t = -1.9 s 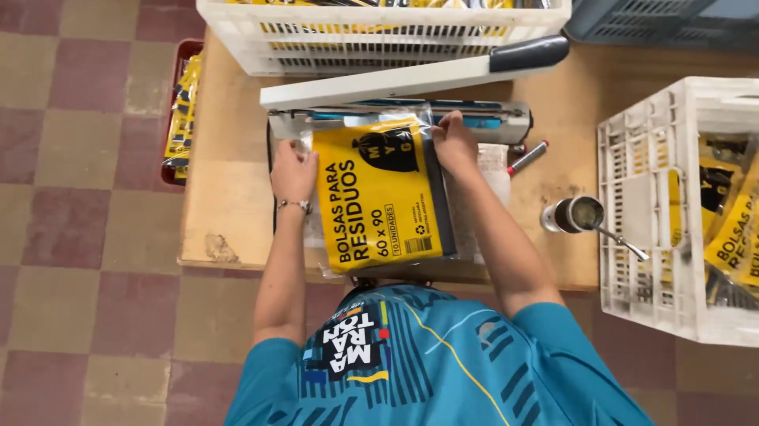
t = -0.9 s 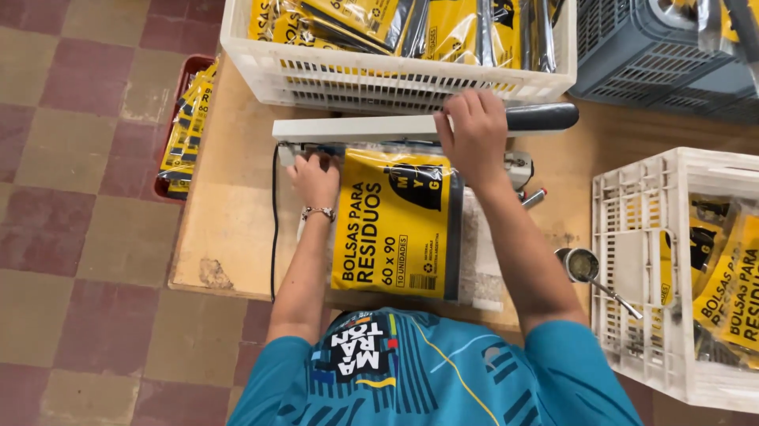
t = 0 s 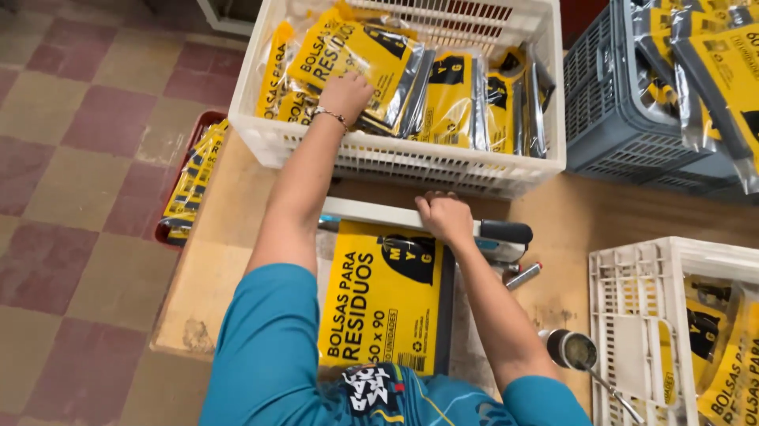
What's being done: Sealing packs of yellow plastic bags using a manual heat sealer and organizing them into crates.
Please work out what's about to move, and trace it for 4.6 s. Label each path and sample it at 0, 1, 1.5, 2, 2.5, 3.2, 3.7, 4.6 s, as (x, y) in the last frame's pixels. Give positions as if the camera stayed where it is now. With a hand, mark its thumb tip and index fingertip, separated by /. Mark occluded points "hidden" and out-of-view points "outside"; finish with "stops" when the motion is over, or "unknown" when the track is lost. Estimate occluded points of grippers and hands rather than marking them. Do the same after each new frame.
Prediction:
yellow pack of trash bags: (385, 298) (385, 298) (389, 302) (637, 364) (750, 342) stops
yellow pack of trash bags: (352, 62) (366, 86) (359, 215) (372, 282) (384, 285) (385, 290) (391, 292) (385, 298)
left hand: (356, 98)/(363, 96) (335, 102)/(341, 84) (333, 267)/(341, 260) (364, 349)/(371, 343) (351, 316)/(347, 299) (356, 254)/(351, 241) (361, 240)/(343, 219) (329, 223)/(323, 224)
right hand: (417, 199)/(425, 210) (426, 211)/(434, 205) (429, 290)/(451, 286) (738, 391)/outside outside (447, 249)/(459, 243) (451, 251)/(461, 238) (428, 193)/(440, 210)

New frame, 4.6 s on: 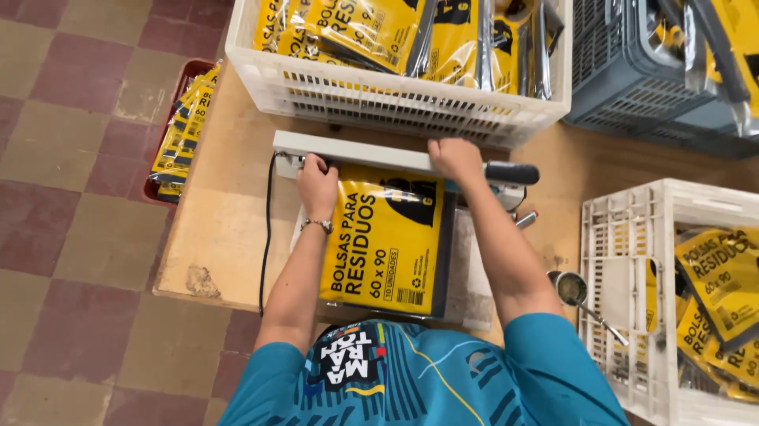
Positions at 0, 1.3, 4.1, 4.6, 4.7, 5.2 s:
yellow pack of trash bags: (385, 243) outside stops
yellow pack of trash bags: (368, 26) (375, 7) hidden hidden hidden (408, 222)
heat sealer lever with dark grip: (406, 160) (416, 162) (411, 134) stops
left hand: (329, 170)/(323, 171) (369, 48)/(366, 48) unknown
right hand: (429, 139)/(439, 158) (426, 143)/(436, 150) (660, 245)/(654, 236) (642, 307)/(639, 300) (653, 320)/(649, 321) (684, 329)/(672, 334)

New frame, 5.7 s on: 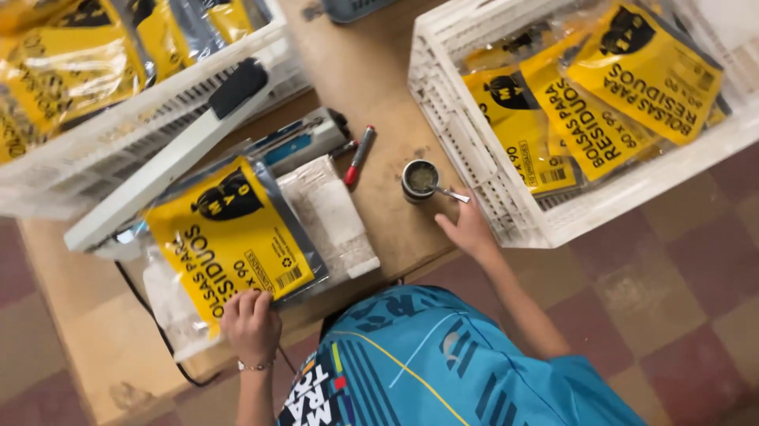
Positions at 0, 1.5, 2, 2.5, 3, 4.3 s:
yellow pack of trash bags: (234, 243) (246, 245) (242, 250) (232, 256) stops
metal mate cup with straw: (419, 180) (317, 329) (272, 392) (251, 402) (241, 404) (256, 356)
left hand: (259, 297)/(269, 295) (211, 227)/(180, 218) (179, 239)/(157, 249) (317, 240)/(292, 200) (318, 245)/(295, 205) (323, 248)/(299, 207)
right hand: (438, 215)/(450, 187) (303, 378)/(313, 293) outside/(272, 348) outside/(254, 353) outside/(252, 354) (253, 410)/(271, 308)

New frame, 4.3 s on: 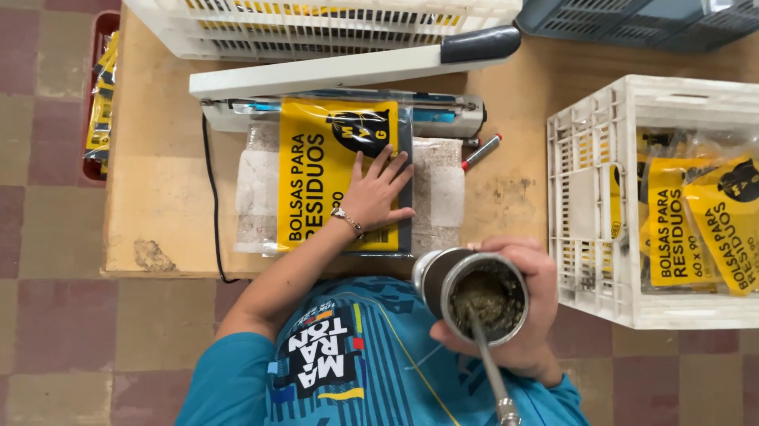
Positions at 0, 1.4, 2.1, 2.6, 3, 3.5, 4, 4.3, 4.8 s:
heat sealer lever with dark grip: (356, 67) (356, 67) (351, 62) (340, 89) (346, 90) (350, 95) (355, 95) (358, 87) (357, 59)
metal mate cup with straw: (474, 292) (541, 77) (529, 69) stops
left hand: (416, 214)/(413, 166) (477, 326)/(483, 321) (374, 217)/(362, 202) (296, 192)/(266, 181) (281, 180)/(273, 189) (291, 178)/(273, 174) (303, 168)/(274, 167) (318, 166)/(275, 157) (314, 159)/(308, 171)
right hand: (437, 337)/(499, 258) (522, 72)/(557, 58) (436, 2)/(454, 14) (402, 74)/(427, 77) (397, 89)/(424, 79) (399, 90)/(427, 82) (396, 84)/(428, 79) (411, 62)/(432, 62) (395, 173)/(422, 148)

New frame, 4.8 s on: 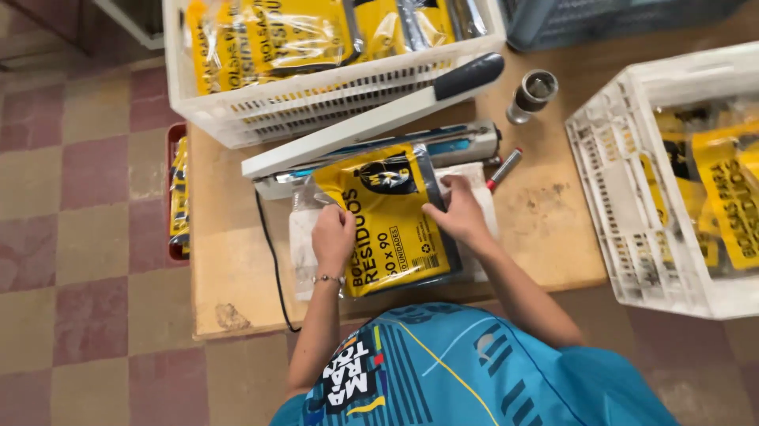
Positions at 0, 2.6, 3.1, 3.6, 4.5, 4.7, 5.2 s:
yellow pack of trash bags: (388, 219) (688, 166) stops
yellow pack of trash bags: (299, 35) (303, 11) (299, 3) outside (391, 231) (394, 239) (393, 223)
left hand: (348, 212)/(344, 223) (293, 46)/(287, 48) (299, 36)/(296, 40) outside (327, 261)/(317, 258) (338, 228)/(320, 229) (335, 191)/(310, 192)

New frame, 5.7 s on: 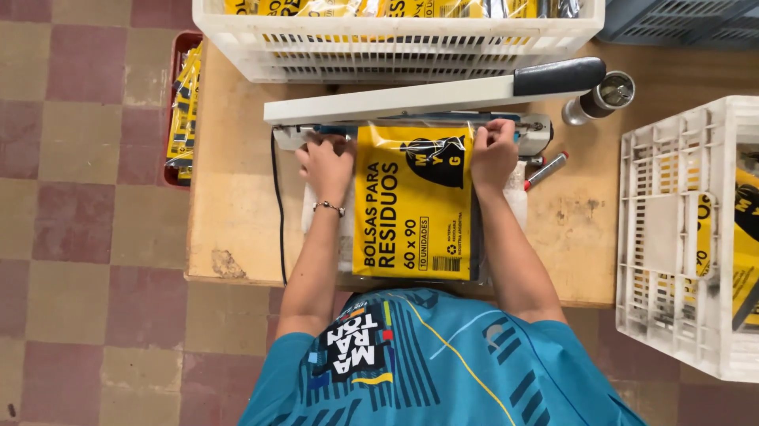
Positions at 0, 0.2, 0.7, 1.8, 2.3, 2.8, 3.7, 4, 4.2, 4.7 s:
yellow pack of trash bags: (415, 201) (414, 203) (412, 203) (411, 206) (411, 206) (418, 207) outside outside outside outside
yellow pack of trash bags: hidden hidden hidden outside outside (285, 141) (391, 221) (394, 219) (393, 221) (401, 211)
heat sealer lever with dark grip: (434, 96) (434, 96) (429, 107) (410, 112) (415, 118) (432, 103) stops
left hand: (351, 146)/(341, 148) (347, 144)/(340, 148) (344, 137)/(340, 144) outside outside (190, 158)/(187, 170) (409, 303)/(408, 272) (365, 229)/(349, 207) (346, 188)/(325, 172) (338, 150)/(331, 153)
right hand: (481, 130)/(488, 129) (481, 132)/(495, 128) (416, 77)/(446, 89) (415, 96)/(440, 110) (422, 105)/(445, 112) (446, 176)/(475, 168) outside outside (526, 181)/(534, 163) (472, 142)/(484, 127)

